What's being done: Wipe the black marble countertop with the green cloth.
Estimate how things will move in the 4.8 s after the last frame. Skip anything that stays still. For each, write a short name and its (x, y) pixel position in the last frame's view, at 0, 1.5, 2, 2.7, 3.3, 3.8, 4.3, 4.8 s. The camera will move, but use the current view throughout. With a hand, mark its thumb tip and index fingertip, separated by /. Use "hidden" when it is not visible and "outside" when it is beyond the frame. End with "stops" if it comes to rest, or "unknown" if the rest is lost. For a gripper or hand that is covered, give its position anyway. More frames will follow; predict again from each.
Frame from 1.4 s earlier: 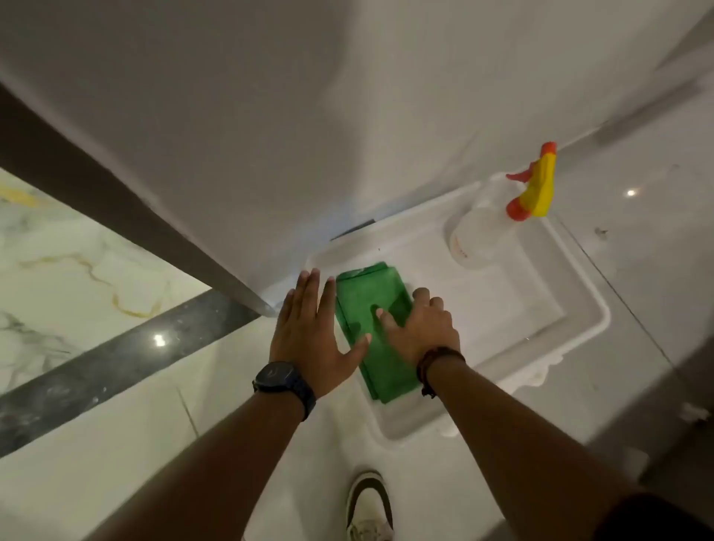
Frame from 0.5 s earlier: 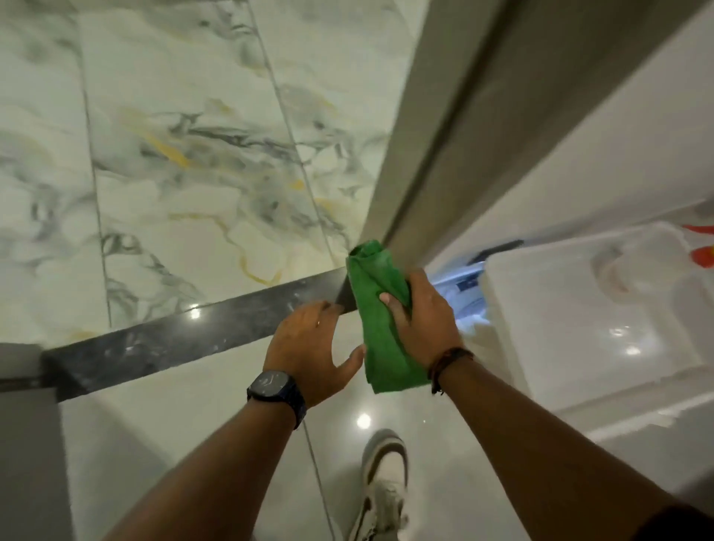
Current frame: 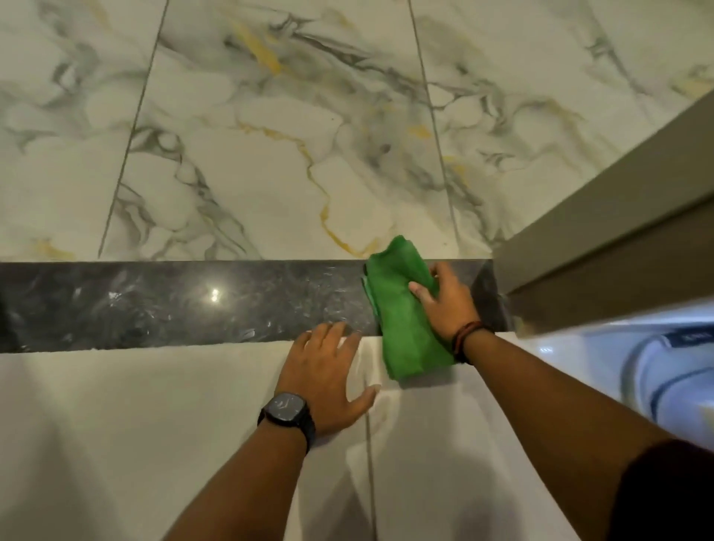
green cloth: (406, 311) (422, 311) (387, 306) (368, 300) (341, 301) (334, 301) (253, 307) (169, 299)
left hand: (377, 383)/(355, 335) (360, 405)/(345, 342) (360, 405)/(345, 340) (301, 379)/(252, 329) (266, 376)/(198, 336) (247, 374)/(170, 338) (172, 374)/(86, 351) (139, 371)/(41, 354)
right hand: (410, 284)/(423, 279) (395, 307)/(394, 273) (352, 304)/(352, 269) (332, 289)/(339, 256) (305, 293)/(309, 260) (303, 306)/(298, 273) (222, 328)/(210, 296) (123, 310)/(116, 271)

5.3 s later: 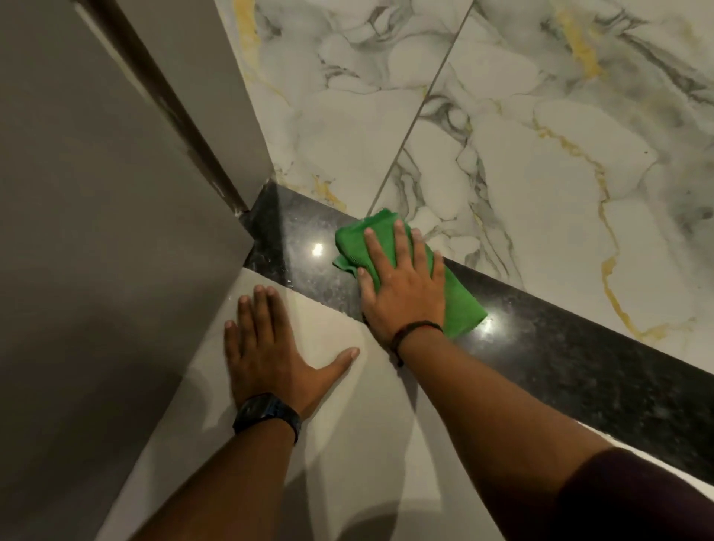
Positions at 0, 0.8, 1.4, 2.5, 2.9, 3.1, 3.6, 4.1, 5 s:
green cloth: (406, 277) (346, 250) (367, 260) (471, 307) (506, 348) (563, 358) (658, 403) (673, 424) outside
left hand: (355, 350)/(268, 292) (353, 352)/(267, 293) (356, 353)/(267, 293) (368, 366)/(279, 300) (463, 424)/(383, 335) (494, 436)/(413, 351) (542, 458)/(472, 369) (573, 489)/(527, 396) (580, 491)/(530, 396)
right hand: (364, 268)/(375, 228) (305, 260)/(305, 220) (326, 266)/(327, 226) (433, 300)/(441, 262) (468, 362)/(467, 320) (524, 348)/(535, 311) (614, 393)/(626, 353) (626, 427)/(633, 382) (688, 442)/outside

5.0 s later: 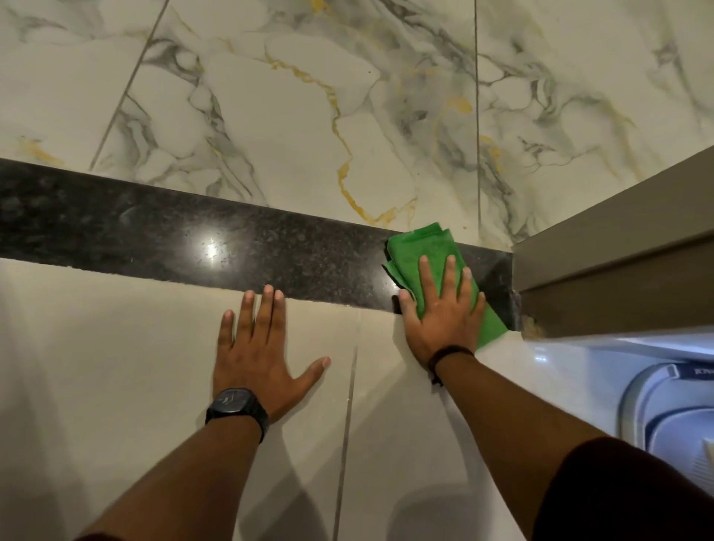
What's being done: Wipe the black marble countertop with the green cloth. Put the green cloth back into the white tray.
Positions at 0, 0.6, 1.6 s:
left hand: (322, 355)/(276, 293) (362, 338)/(327, 275) unknown
right hand: (406, 291)/(425, 258) (436, 267)/(452, 266) unknown

